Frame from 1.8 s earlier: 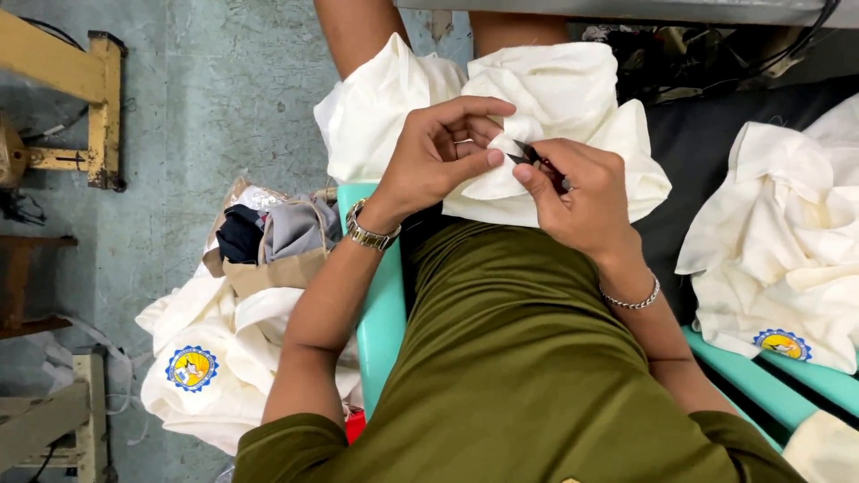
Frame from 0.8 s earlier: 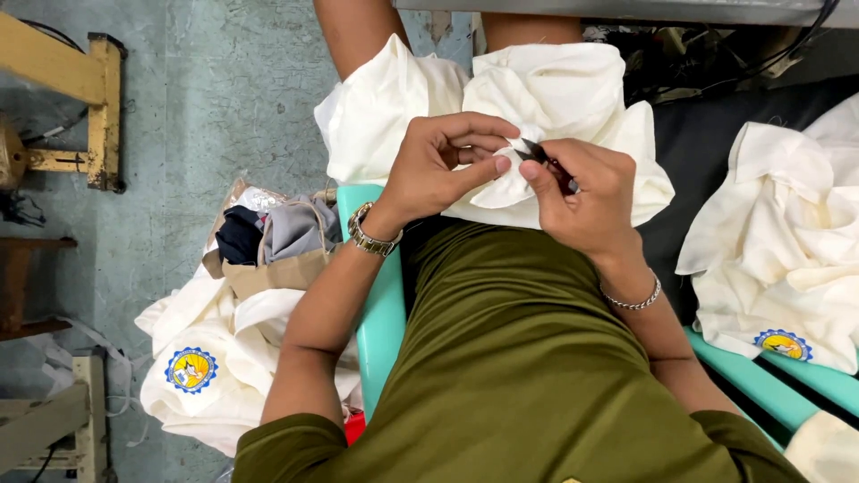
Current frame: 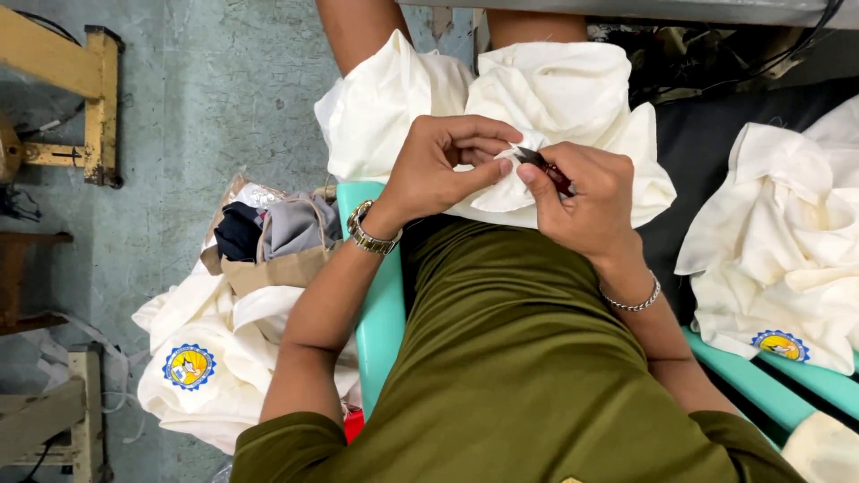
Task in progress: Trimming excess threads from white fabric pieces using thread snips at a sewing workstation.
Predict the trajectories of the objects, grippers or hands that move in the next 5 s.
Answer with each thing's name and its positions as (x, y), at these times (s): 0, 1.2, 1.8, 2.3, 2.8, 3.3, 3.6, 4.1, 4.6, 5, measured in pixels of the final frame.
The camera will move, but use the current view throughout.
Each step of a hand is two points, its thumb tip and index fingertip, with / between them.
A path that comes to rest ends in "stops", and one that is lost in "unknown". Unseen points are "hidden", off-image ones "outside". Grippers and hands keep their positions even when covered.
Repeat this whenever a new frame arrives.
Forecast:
red-handled thread snips: (542, 164) (490, 239) (545, 149) (540, 154) (534, 160) (535, 158) (537, 159) (544, 155) (540, 157) (539, 161)
left hand: (508, 166)/(518, 137) (492, 130)/(492, 80) (500, 153)/(510, 113) (504, 158)/(515, 119) (503, 159)/(515, 119) (498, 160)/(509, 111) (498, 159)/(510, 112) (498, 166)/(514, 106) (500, 170)/(517, 107) (499, 176)/(482, 52)
right hand: (525, 156)/(534, 176) (469, 254)/(493, 235) (525, 148)/(535, 144) (522, 151)/(531, 154) (517, 156)/(525, 160) (519, 155)/(525, 159) (521, 154)/(525, 160) (522, 155)/(543, 144) (519, 157)/(539, 150) (516, 161)/(533, 148)

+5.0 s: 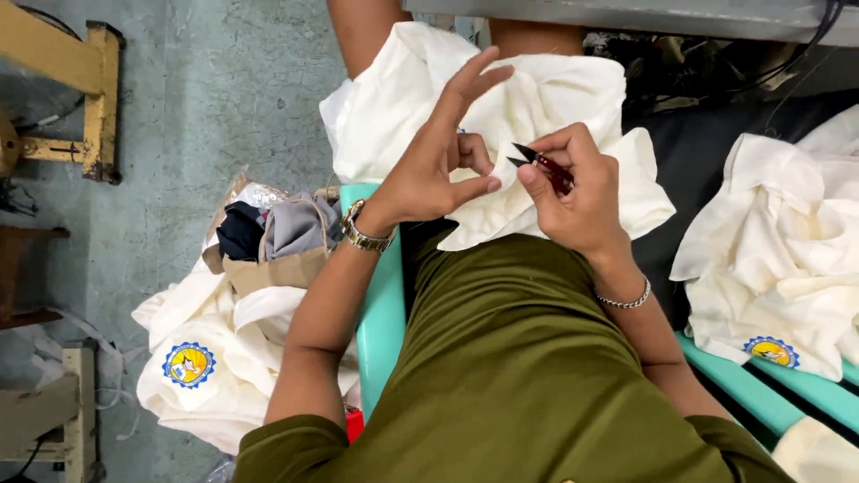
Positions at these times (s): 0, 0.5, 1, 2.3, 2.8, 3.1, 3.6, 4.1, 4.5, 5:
red-handled thread snips: (544, 165) (496, 193) (469, 235) (546, 142) (520, 170) (508, 183) (507, 208) (534, 165) (640, 126) (544, 163)
left hand: (505, 179)/(492, 57) (489, 120)/(476, 116) (484, 135)/(494, 121) (503, 150)/(503, 127) (469, 90)/(439, 22) (492, 127)/(515, 138) (486, 143)/(503, 111) (490, 168)/(523, 123) (500, 163)/(521, 111) (500, 166)/(517, 110)
right hand: (521, 165)/(538, 152) (469, 216)/(482, 196) (459, 251)/(468, 235) (525, 144)/(519, 143) (497, 174)/(497, 169) (503, 179)/(501, 177) (488, 207)/(485, 198) (513, 155)/(513, 156) (623, 114)/(617, 112) (527, 162)/(542, 152)

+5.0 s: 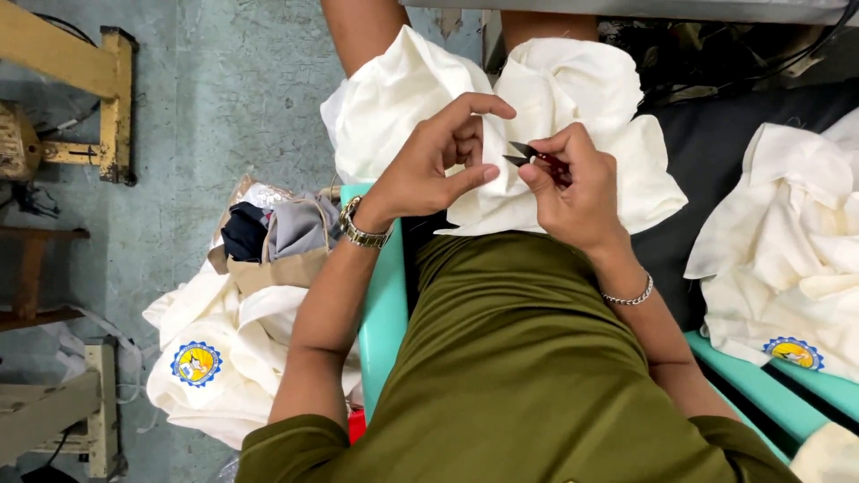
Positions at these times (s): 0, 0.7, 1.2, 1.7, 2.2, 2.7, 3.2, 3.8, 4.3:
red-handled thread snips: (541, 161) (533, 169) (537, 164) (538, 158) (539, 160) (534, 167) (524, 164) (480, 209) (476, 221)
left hand: (494, 165)/(510, 108) (492, 170)/(513, 113) (489, 169)/(510, 105) (494, 173)/(516, 107) (497, 170)/(519, 111) (497, 177)/(522, 116) (489, 152)/(510, 122) (463, 131)/(477, 130) (441, 119)/(454, 103)
right hand: (522, 161)/(539, 150) (514, 166)/(528, 162) (521, 159)/(532, 159) (524, 152)/(533, 153) (525, 153)/(533, 154) (519, 160)/(528, 162) (484, 180)/(509, 160) (479, 209)/(488, 207) (473, 223)/(481, 219)

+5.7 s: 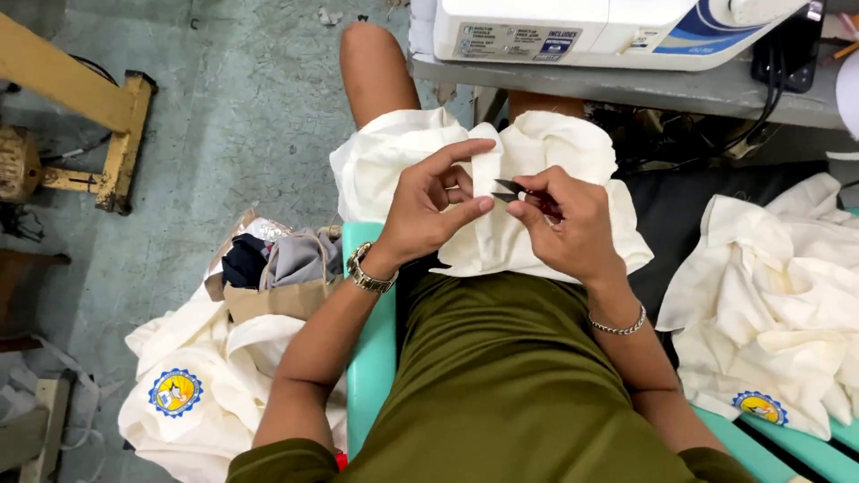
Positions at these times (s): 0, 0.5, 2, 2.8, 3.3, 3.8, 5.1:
left hand: (486, 200)/(483, 145) (491, 207)/(489, 150) (498, 220)/(503, 160) (501, 225)/(515, 160) (502, 233)/(515, 159) (502, 237)/(512, 155) (486, 213)/(492, 146)
right hand: (510, 198)/(521, 186) (503, 193)/(515, 189) (507, 205)/(520, 198) (519, 201)/(529, 194) (515, 203)/(520, 202) (510, 208)/(515, 208) (520, 202)/(528, 198)

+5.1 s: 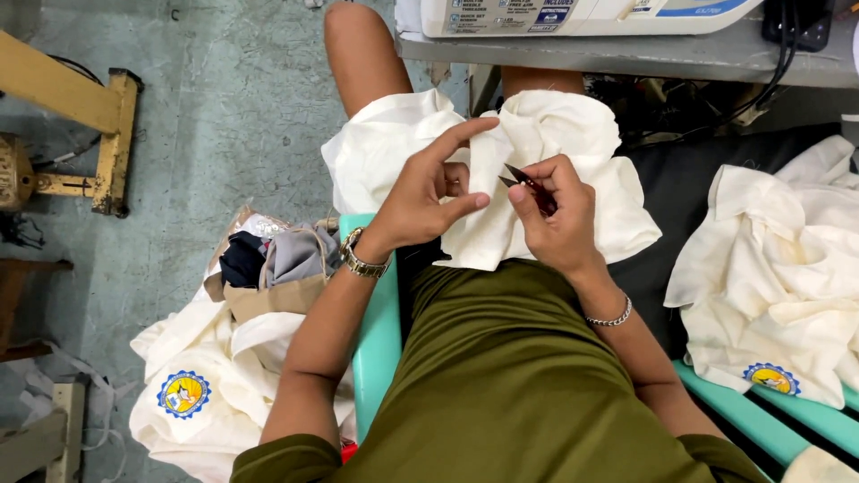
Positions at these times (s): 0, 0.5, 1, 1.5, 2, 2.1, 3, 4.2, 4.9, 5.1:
left hand: (481, 196)/(483, 125) (491, 190)/(493, 160) (483, 198)/(495, 145) (485, 203)/(501, 147) (486, 207)/(507, 142) (487, 208)/(508, 143) (489, 213)/(500, 139) (484, 191)/(494, 137) (491, 212)/(508, 139) (489, 214)/(510, 142)
right hand: (515, 183)/(524, 178) (510, 184)/(524, 175) (504, 185)/(522, 176) (501, 194)/(513, 189) (507, 186)/(518, 180) (507, 186)/(518, 181) (503, 190)/(516, 186) (511, 187)/(522, 176) (503, 188)/(520, 183) (503, 187)/(521, 186)

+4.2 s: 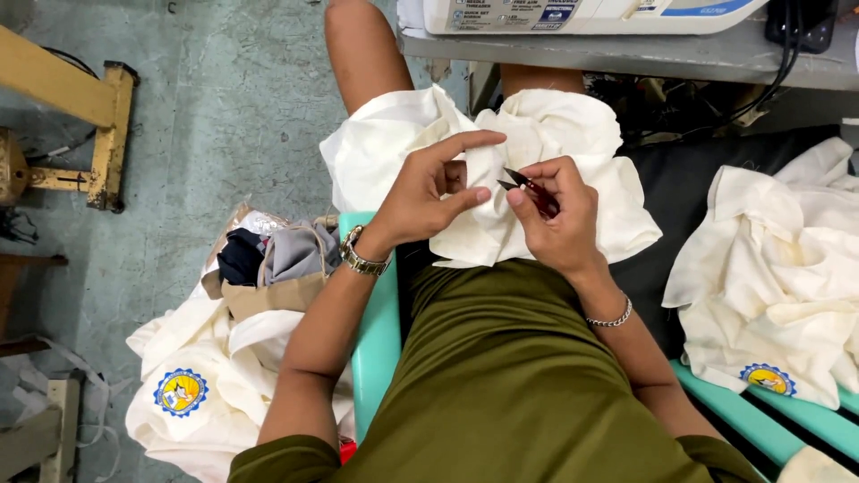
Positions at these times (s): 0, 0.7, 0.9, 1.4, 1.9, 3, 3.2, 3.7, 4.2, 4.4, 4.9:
white fabric piece: (489, 169) (489, 170) (488, 170) (488, 171) (487, 172) (495, 174) (493, 171) (488, 169) (485, 171) (495, 163) (514, 172)
red-handled thread snips: (533, 192) (525, 192) (525, 192) (524, 195) (526, 195) (560, 178) (586, 178) (594, 180) (523, 170) (602, 159) (692, 172)
left hand: (486, 191)/(497, 137) (493, 212)/(511, 139) (491, 214)/(513, 142) (489, 216)/(514, 144) (489, 217)/(516, 145) (491, 222)/(517, 135) (490, 219)/(512, 136) (479, 201)/(495, 120) (459, 149)/(454, 108) (425, 138)/(415, 123) (478, 213)/(466, 216)
right hand: (513, 187)/(524, 176) (505, 188)/(522, 184) (505, 187)/(523, 186) (504, 190)/(522, 190) (508, 188)/(525, 189) (543, 164)/(541, 163) (569, 160)/(567, 151) (583, 159)/(572, 166) (476, 188)/(522, 152) (583, 159)/(587, 144) (703, 156)/(676, 158)

